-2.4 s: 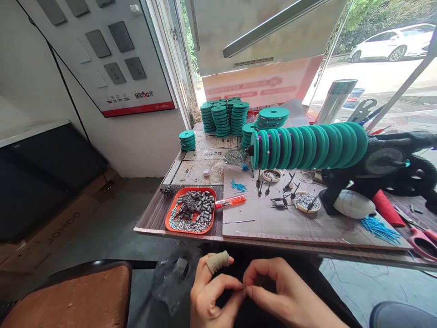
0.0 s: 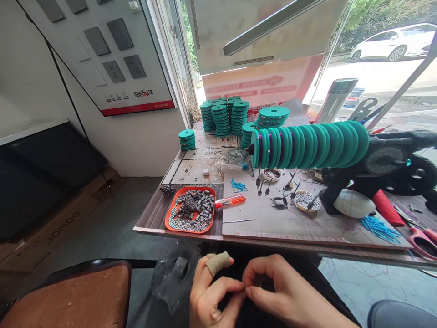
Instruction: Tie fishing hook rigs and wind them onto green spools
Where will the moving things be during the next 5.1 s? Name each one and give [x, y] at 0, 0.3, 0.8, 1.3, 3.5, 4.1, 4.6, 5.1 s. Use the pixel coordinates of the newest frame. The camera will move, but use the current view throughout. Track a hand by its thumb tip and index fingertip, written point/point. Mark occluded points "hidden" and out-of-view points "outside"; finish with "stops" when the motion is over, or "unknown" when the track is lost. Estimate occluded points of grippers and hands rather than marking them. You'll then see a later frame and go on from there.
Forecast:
thin fishing line: [244, 289] [244, 288] [245, 288] [244, 288] [238, 278] [230, 273] stops
left hand: [241, 285]/[242, 293] [240, 284]/[241, 294] [239, 285]/[241, 292] [239, 285]/[243, 292] [234, 274]/[226, 277] [230, 270]/[229, 265] [224, 269]/[224, 262] [223, 266]/[221, 261]

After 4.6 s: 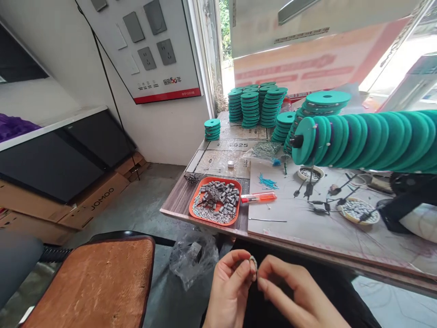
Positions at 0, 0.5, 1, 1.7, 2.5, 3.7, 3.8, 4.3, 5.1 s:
thin fishing line: [252, 269] [254, 268] [253, 268] [253, 265] [254, 266] [251, 261] [250, 261] [250, 260] [253, 264]
right hand: [261, 277]/[266, 293] [254, 268]/[264, 286] [252, 268]/[263, 286] [255, 270]/[263, 285] [254, 270]/[262, 283] [256, 268]/[257, 283] [255, 269]/[255, 282] [254, 270]/[254, 281] [253, 265]/[259, 284]

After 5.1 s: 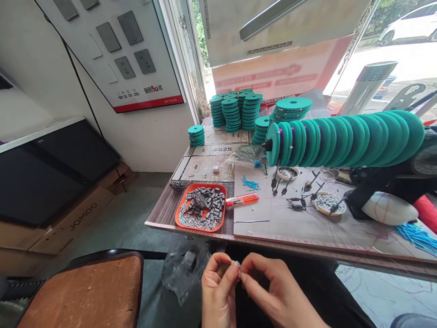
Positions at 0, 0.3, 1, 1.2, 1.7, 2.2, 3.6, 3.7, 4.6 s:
thin fishing line: [240, 271] [240, 273] [244, 278] [244, 278] [243, 275] [241, 273] [239, 269] [239, 271] [249, 280]
left hand: [238, 262]/[228, 263] [238, 264]/[229, 261] [242, 270]/[237, 264] [241, 269]/[236, 265] [241, 267]/[233, 262] [240, 268]/[230, 263] [234, 264]/[231, 258] [234, 263]/[231, 257] [247, 281]/[250, 287]
right hand: [240, 272]/[247, 290] [240, 277]/[247, 291] [253, 285]/[250, 290] [253, 286]/[250, 290] [245, 282]/[247, 289] [242, 279]/[247, 288] [245, 271]/[245, 283] [245, 274]/[244, 284] [254, 280]/[254, 292]

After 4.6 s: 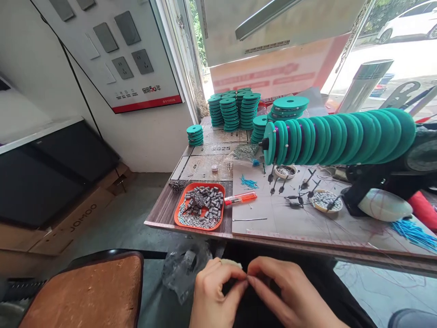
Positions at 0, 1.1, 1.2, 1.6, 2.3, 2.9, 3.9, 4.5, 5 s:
right hand: [252, 277]/[252, 289] [251, 287]/[256, 292] [252, 287]/[256, 292] [253, 286]/[256, 292] [255, 286]/[256, 292] [259, 291]/[257, 295] [259, 289]/[259, 295] [256, 282]/[256, 293] [252, 282]/[255, 295]

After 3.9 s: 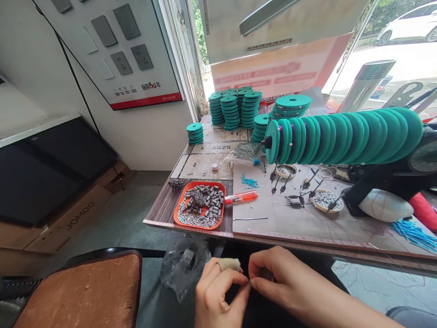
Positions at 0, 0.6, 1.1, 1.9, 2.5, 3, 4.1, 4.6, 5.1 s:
left hand: [241, 280]/[244, 288] [242, 280]/[244, 289] [240, 277]/[244, 289] [238, 276]/[246, 282] [245, 280]/[246, 274] [240, 277]/[241, 291] [244, 277]/[245, 290] [247, 279]/[246, 287] [245, 274]/[244, 285]
right hand: [260, 288]/[259, 294] [256, 281]/[256, 292] [253, 282]/[256, 294] [252, 275]/[255, 289] [258, 273]/[260, 291] [259, 276]/[251, 289] [260, 276]/[258, 294] stops

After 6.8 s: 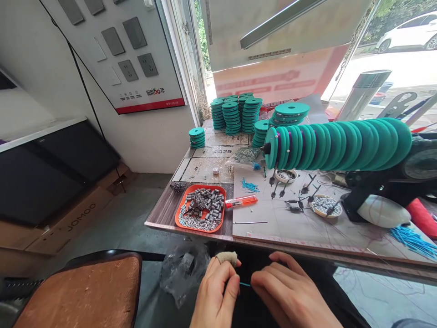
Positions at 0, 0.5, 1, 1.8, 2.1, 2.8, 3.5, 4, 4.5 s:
thin fishing line: [240, 282] [241, 282] [247, 278] [248, 282] [249, 285] [245, 260] [250, 257] [260, 268] [259, 268]
left hand: [236, 275]/[238, 291] [238, 277]/[239, 293] [242, 273]/[244, 295] [247, 279]/[245, 292] [250, 284]/[245, 291] [245, 261]/[245, 262] [248, 257]/[249, 259] [258, 269]/[260, 270] [255, 269]/[258, 271]
right hand: [263, 276]/[259, 291] [260, 275]/[257, 289] [259, 276]/[257, 291] [256, 279]/[256, 295] [257, 281]/[258, 298] [260, 243]/[255, 246] [253, 213]/[250, 220] [264, 265]/[266, 280] [262, 263]/[269, 282]

